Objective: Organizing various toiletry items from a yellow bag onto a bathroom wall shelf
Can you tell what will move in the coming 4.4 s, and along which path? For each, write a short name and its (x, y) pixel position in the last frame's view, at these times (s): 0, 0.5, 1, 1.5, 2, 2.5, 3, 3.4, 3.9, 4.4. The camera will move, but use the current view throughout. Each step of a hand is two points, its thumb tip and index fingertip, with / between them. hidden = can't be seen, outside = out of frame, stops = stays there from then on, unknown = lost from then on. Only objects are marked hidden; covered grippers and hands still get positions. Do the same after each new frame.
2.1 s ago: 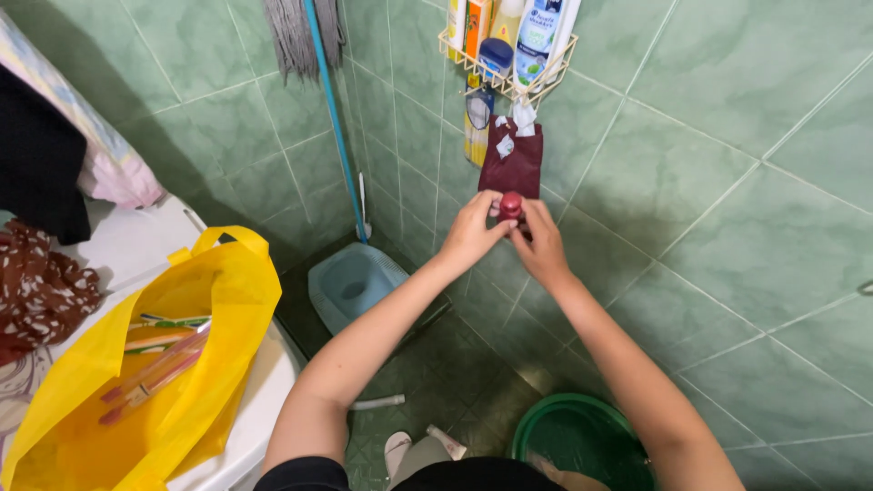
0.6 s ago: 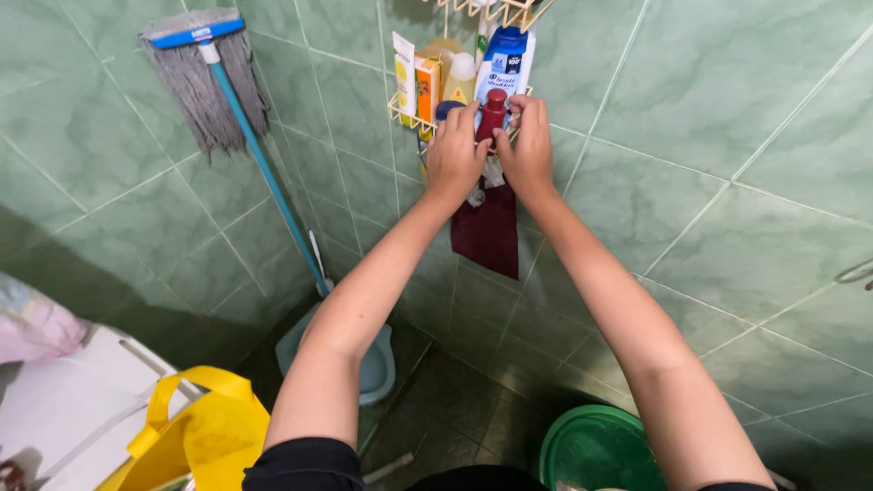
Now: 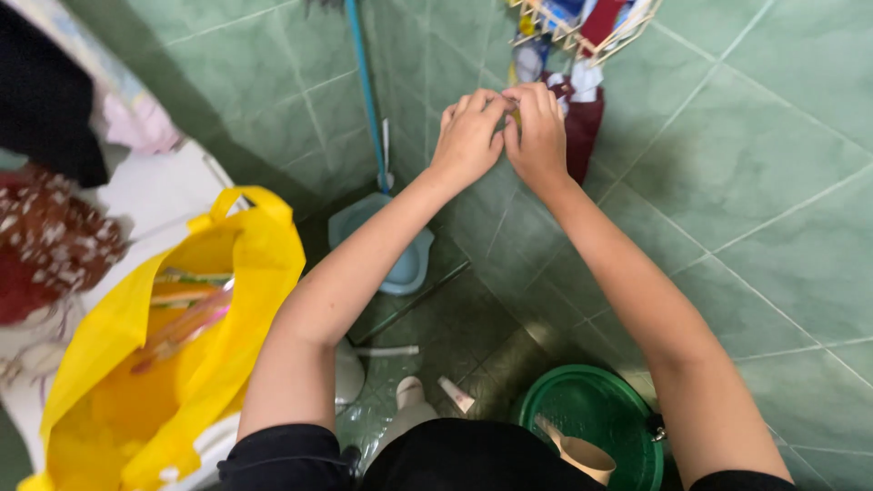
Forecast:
small white bottle: hidden hidden hidden (225, 341) (245, 322) (203, 283) (347, 202) (489, 170) (633, 57) outside
left hand: (498, 134)/(510, 110) (351, 213)/(347, 188) (182, 305)/(182, 276) (225, 309)/(226, 289) (266, 329)/(251, 310) (236, 284)/(201, 269) (358, 200)/(350, 178) (496, 173)/(477, 148) (620, 76)/(596, 37) outside
right hand: (513, 122)/(506, 97) (363, 189)/(345, 180) (233, 328)/(217, 324) (271, 335)/(274, 338) (261, 297)/(263, 292) (262, 267)/(238, 243) (368, 217)/(370, 175) (488, 184)/(507, 147) (608, 85)/(647, 42) outside

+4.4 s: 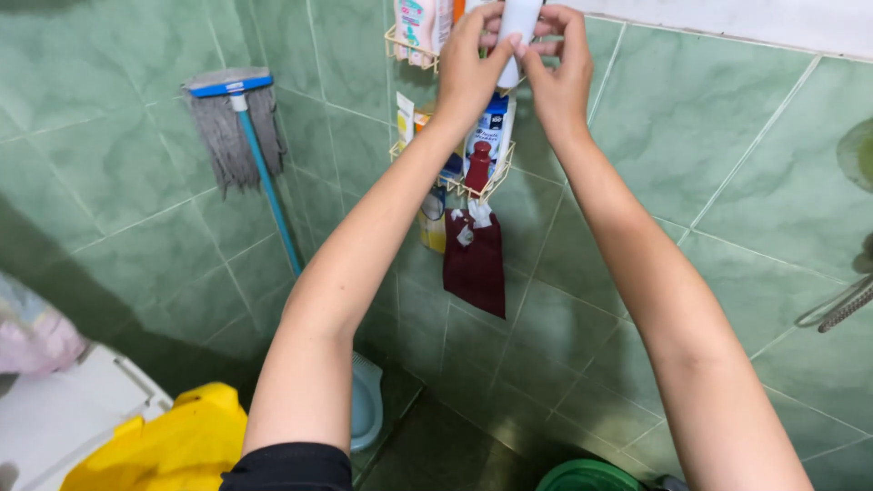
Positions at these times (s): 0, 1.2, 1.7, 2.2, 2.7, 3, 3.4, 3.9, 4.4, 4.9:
small white bottle: (516, 33) (514, 21) (518, 22) (502, 53) stops
yellow tote bag: (164, 450) (164, 450) (164, 450) (164, 450) (164, 450) (164, 450) (164, 450) outside outside outside
left hand: (515, 37)/(509, 5) (507, 51)/(496, 17) (509, 63)/(503, 17) (495, 112)/(494, 68) (474, 188)/(484, 157) (404, 278)/(400, 242) (237, 417)/(236, 395) outside outside outside
right hand: (518, 38)/(540, 13) (517, 49)/(537, 20) (522, 62)/(544, 27) (512, 92)/(529, 56) (495, 166)/(496, 133) (410, 246)/(404, 222) (258, 389)/(225, 375) outside outside outside

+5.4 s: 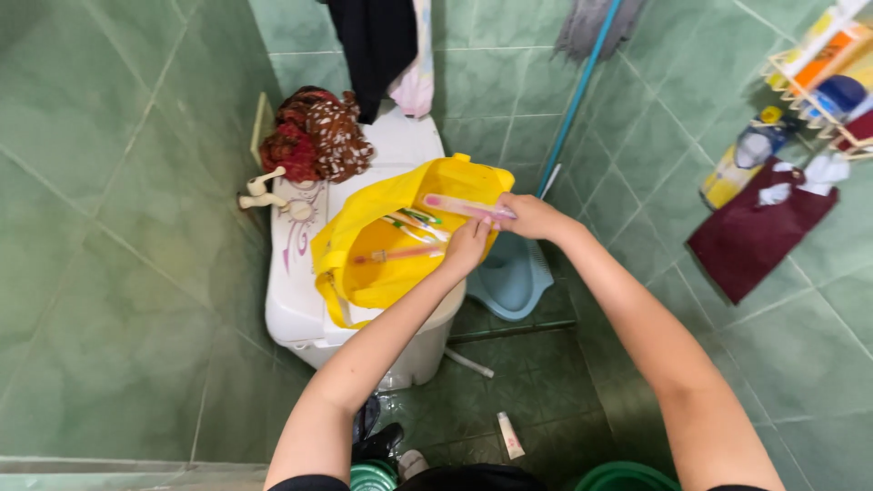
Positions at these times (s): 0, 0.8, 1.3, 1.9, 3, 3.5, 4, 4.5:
pink toothbrush in clear case: (468, 209) (654, 212) (687, 204) (720, 178) (743, 184) (741, 182) (752, 181) (742, 176)
left hand: (488, 217)/(487, 225) (658, 238)/(660, 236) (694, 230)/(689, 226) (713, 206)/(710, 201) (727, 202)/(736, 185) (735, 201)/(735, 186) (756, 203)/(748, 195) (728, 194)/(725, 181)
right hand: (493, 224)/(497, 210) (657, 265)/(662, 244) (681, 242)/(686, 225) (698, 209)/(711, 198) (708, 204)/(725, 192) (723, 202)/(733, 187) (755, 200)/(741, 206) (720, 197)/(719, 204)

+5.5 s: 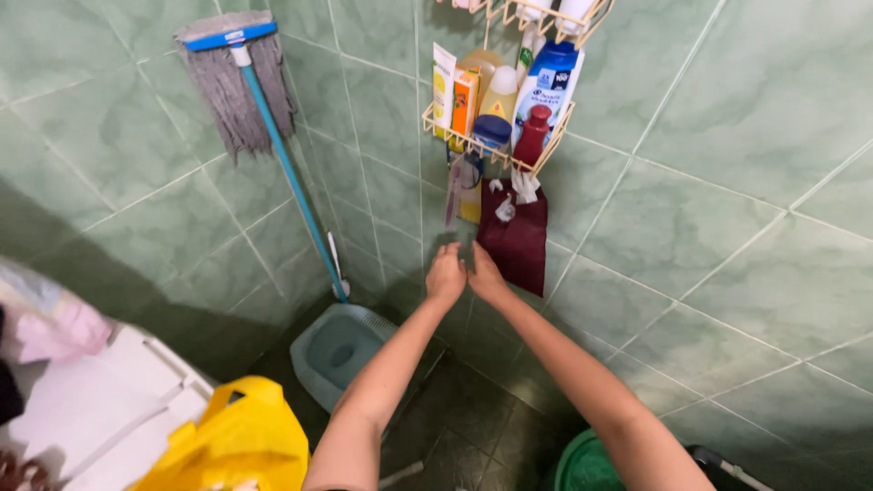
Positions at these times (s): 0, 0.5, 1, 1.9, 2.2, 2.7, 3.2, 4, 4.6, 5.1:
pink toothbrush in clear case: hidden outside outside outside outside (292, 434) (463, 315) (471, 211) (467, 201) (465, 189)
left hand: (463, 260)/(461, 246) (480, 325)/(476, 303) (406, 428)/(401, 402) outside outside (325, 420)/(310, 407) (475, 318)/(462, 312) (484, 224)/(471, 213) (483, 221)/(470, 207) (475, 225)/(464, 206)
right hand: (467, 272)/(471, 240) (485, 318)/(479, 281) (406, 399)/(383, 387) outside outside (335, 416)/(325, 399) (485, 333)/(475, 316) (479, 241)/(478, 226) (480, 230)/(477, 210) (470, 232)/(472, 209)

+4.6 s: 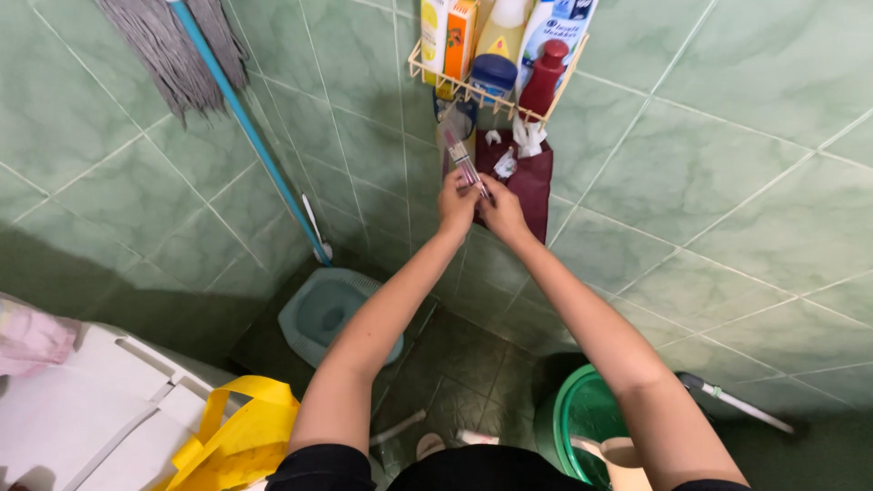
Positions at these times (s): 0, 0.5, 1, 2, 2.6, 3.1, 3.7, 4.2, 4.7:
green and white toothbrush: outside outside outside outside outside hidden hidden (291, 446) (490, 322)
yellow tote bag: (239, 439) (239, 439) (239, 439) (239, 439) (239, 439) outside outside stops
left hand: (481, 183)/(464, 168) (471, 187)/(457, 166) (470, 204)/(451, 187) (449, 310)/(441, 288) outside/(354, 478) outside outside outside/(298, 474) (490, 308)/(489, 295)
right hand: (478, 195)/(474, 172) (466, 196)/(467, 170) (463, 220)/(475, 190) (442, 300)/(433, 275) (342, 444)/(318, 443) outside outside (287, 428)/(266, 417) (498, 334)/(481, 279)

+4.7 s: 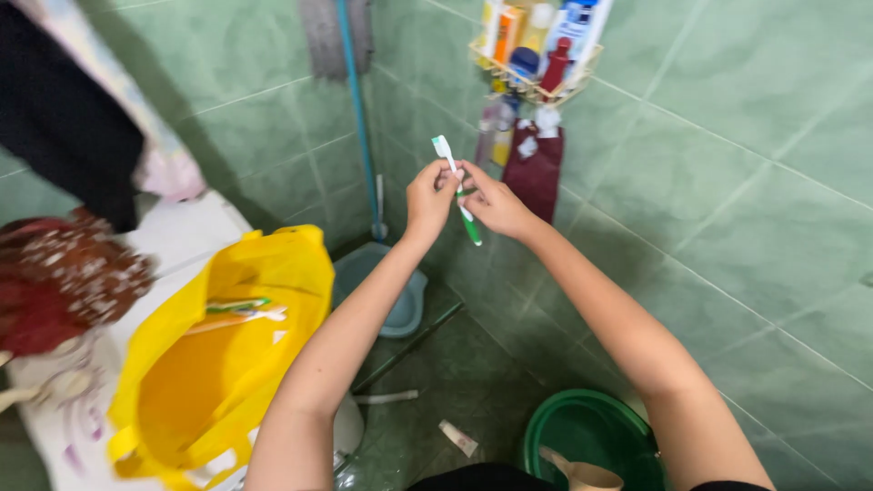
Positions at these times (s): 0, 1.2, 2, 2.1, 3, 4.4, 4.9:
green and white toothbrush: (458, 191) outside outside outside outside hidden hidden
left hand: (458, 174)/(459, 165) outside outside outside outside (379, 214)/(377, 181) (257, 305)/(263, 302)
right hand: (462, 201)/(460, 163) outside outside outside outside (390, 199)/(368, 167) (263, 286)/(263, 292)

